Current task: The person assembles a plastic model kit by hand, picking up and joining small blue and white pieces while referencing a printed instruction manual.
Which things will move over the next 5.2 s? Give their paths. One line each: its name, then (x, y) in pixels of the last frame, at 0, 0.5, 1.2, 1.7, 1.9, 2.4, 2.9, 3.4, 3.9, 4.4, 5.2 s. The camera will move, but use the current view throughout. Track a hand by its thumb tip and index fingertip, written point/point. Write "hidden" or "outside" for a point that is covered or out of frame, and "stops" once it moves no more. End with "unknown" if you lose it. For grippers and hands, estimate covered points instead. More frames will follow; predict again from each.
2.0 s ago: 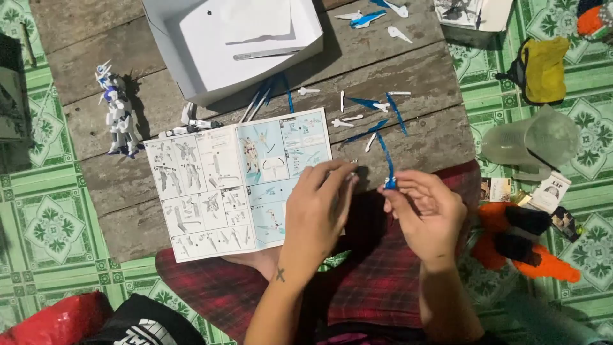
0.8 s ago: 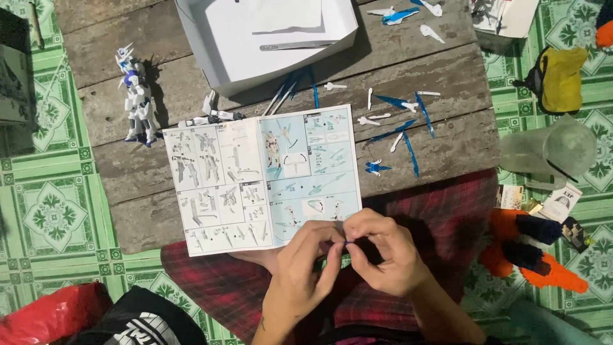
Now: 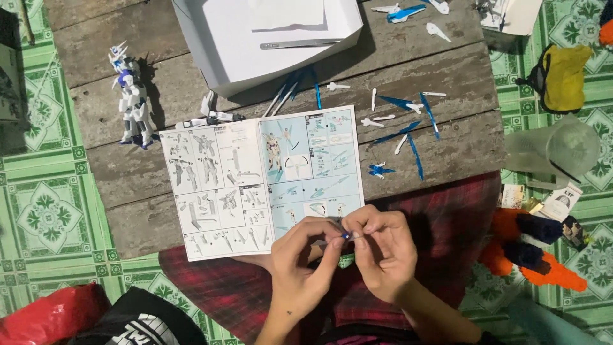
small blue and white model piece: (347, 236) (348, 234) (339, 234) (346, 228) (344, 224) (345, 219) (399, 167) (427, 134) (436, 130) (401, 141) (347, 180)
long white rod with blue blade tip: (282, 93) (282, 93) (282, 93) (282, 93) (282, 93) (282, 93) (282, 93) (291, 88) (300, 82) (252, 68) (271, 172)
long white rod with blue blade tip: (290, 93) (290, 93) (290, 93) (290, 93) (290, 93) (290, 93) (290, 93) (290, 93) (306, 79) (264, 71) (294, 63)
left hand: (342, 244)/(337, 238) (345, 244)/(343, 227) (342, 248)/(335, 228) (337, 240)/(338, 220) (337, 236)/(338, 217) (341, 235)/(336, 206) (285, 197)/(288, 169) (275, 103)/(271, 103) (282, 103)/(284, 75) (254, 81)/(247, 57) (270, 174)/(261, 156)
right hand: (354, 244)/(367, 228) (352, 242)/(358, 217) (347, 240)/(340, 224) (351, 235)/(350, 221) (353, 232)/(352, 218) (351, 228)/(351, 212) (406, 171)/(417, 154) (429, 140)/(443, 125) (441, 138)/(453, 125) (406, 143)/(415, 132) (355, 181)/(357, 173)

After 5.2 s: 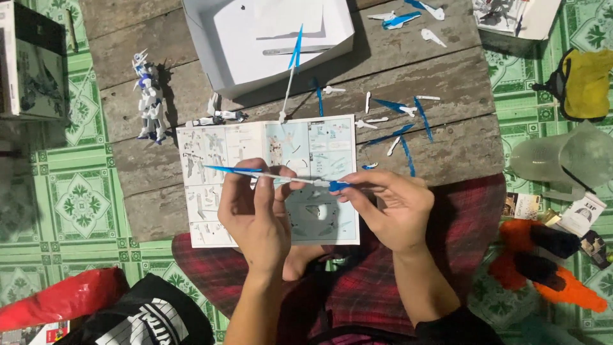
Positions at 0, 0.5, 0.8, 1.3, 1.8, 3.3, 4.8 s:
small blue and white model piece: (338, 186) (330, 198) (327, 201) (325, 211) (327, 217) (323, 205) (290, 208)
long white rod with blue blade tip: (265, 175) (257, 194) (256, 204) (252, 214) (252, 220) (292, 214) (277, 224)
left hand: (267, 177)/(260, 160) (264, 197)/(251, 184) (269, 204)/(253, 194) (270, 214)/(249, 204) (270, 221)/(244, 209) (312, 220)/(314, 205) (289, 225)/(284, 204)
right hand: (346, 187)/(348, 179) (337, 198)/(339, 190) (333, 203)/(336, 200) (333, 220)/(332, 203) (333, 224)/(334, 207) (326, 212)/(334, 194) (299, 223)/(287, 212)

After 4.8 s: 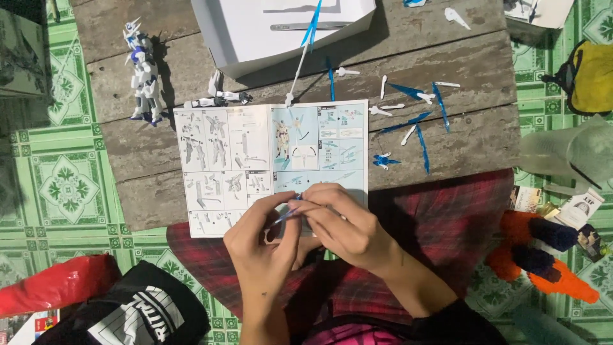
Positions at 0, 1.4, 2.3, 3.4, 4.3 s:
small blue and white model piece: (298, 198) (314, 206) (312, 219) (327, 217) (318, 222)
long white rod with blue blade tip: (284, 217) (237, 221) (253, 228) (258, 228) (255, 238)
left hand: (296, 217)/(290, 194) (240, 221)/(239, 220) (272, 228)/(265, 224) (288, 224)/(267, 220) (299, 230)/(286, 229)
right hand: (307, 214)/(295, 203) (326, 217)/(323, 205) (328, 230)/(322, 218) (325, 231)/(320, 215) (329, 230)/(329, 222)

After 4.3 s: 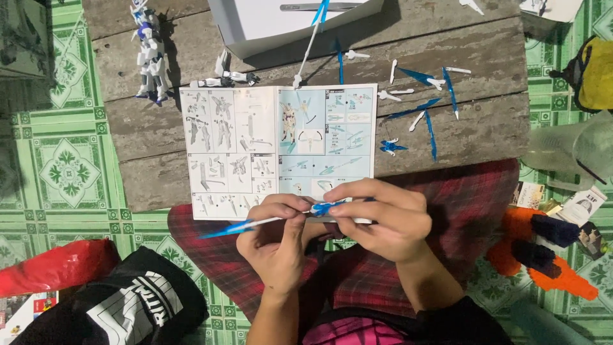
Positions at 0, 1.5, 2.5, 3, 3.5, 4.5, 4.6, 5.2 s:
small blue and white model piece: (323, 208) (327, 215) (327, 230) (332, 221) (342, 227) (322, 159) (321, 153) (342, 169)
long white rod with blue blade tip: (259, 222) (269, 239) (269, 251) (273, 227) (272, 232) (261, 184) (273, 176) (260, 174)
left hand: (304, 216)/(291, 214) (328, 220)/(313, 216) (325, 230)/(313, 230) (321, 226)/(312, 214) (316, 230)/(306, 225) (300, 176)/(299, 176) (304, 170)/(309, 172) (300, 179)/(292, 187)
right hand: (334, 216)/(335, 208) (332, 221)/(340, 210) (331, 230)/(335, 221) (335, 225)/(341, 220) (340, 238)/(348, 233) (336, 156)/(329, 157) (335, 150)/(330, 152) (351, 168)/(346, 139)

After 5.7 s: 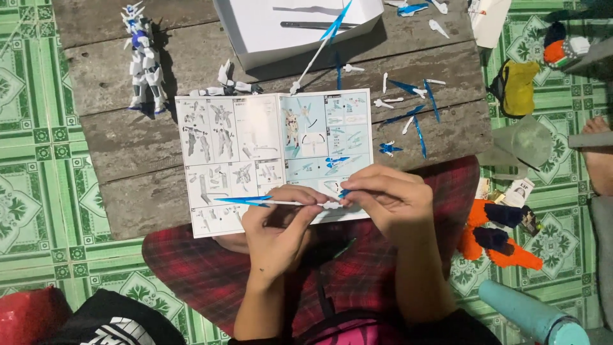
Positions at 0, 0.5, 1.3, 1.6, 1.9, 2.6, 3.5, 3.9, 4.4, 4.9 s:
small blue and white model piece: (344, 193) (357, 159) (339, 174) (326, 198) (323, 195) (323, 197) (322, 209) (332, 202) stops
long white rod with blue blade tip: (276, 202) (260, 203) (256, 196) (301, 189) (301, 187) (308, 182) (313, 188) (291, 188) (257, 206) (268, 212)
left hand: (323, 205)/(313, 205) (309, 201)/(300, 203) (291, 194)/(298, 196) (328, 202)/(327, 194) (322, 200)/(323, 206) (324, 201)/(327, 208) (330, 214)/(333, 219) (293, 200)/(318, 202) (292, 208)/(293, 200) (309, 208)/(305, 209)
right hand: (347, 190)/(347, 190) (361, 158)/(359, 157) (344, 177)/(343, 175) (334, 201)/(334, 198) (331, 198)/(335, 186) (335, 205)/(336, 180) (341, 202)/(345, 199) (341, 198)/(342, 198) (343, 201)/(344, 200) (343, 206)/(346, 204)

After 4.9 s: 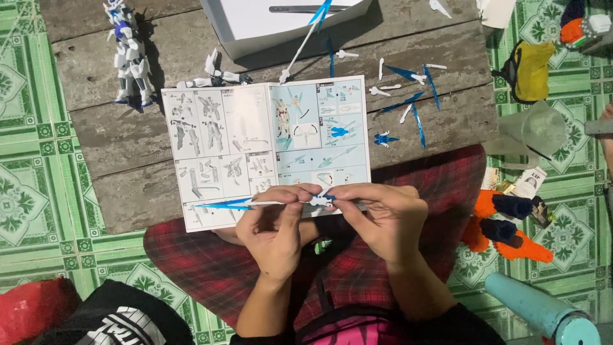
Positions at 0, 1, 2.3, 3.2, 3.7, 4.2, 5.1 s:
small blue and white model piece: (326, 197) (322, 203) (364, 177) (374, 155) (367, 153) (356, 158) (351, 162)
long white rod with blue blade tip: (261, 203) (261, 215) (261, 197) (289, 166) (283, 154) (274, 150) (314, 160)
left hand: (302, 199)/(299, 200) (305, 205)/(299, 209) (299, 196)/(286, 181) (314, 169)/(274, 141) (286, 180)/(275, 160) (303, 181)/(309, 150) (323, 189)/(324, 157)
right hand: (337, 197)/(340, 196) (341, 202)/(339, 199) (372, 185)/(374, 171) (372, 165)/(375, 141) (369, 163)/(366, 141) (363, 166)/(365, 152) (361, 175)/(365, 160)

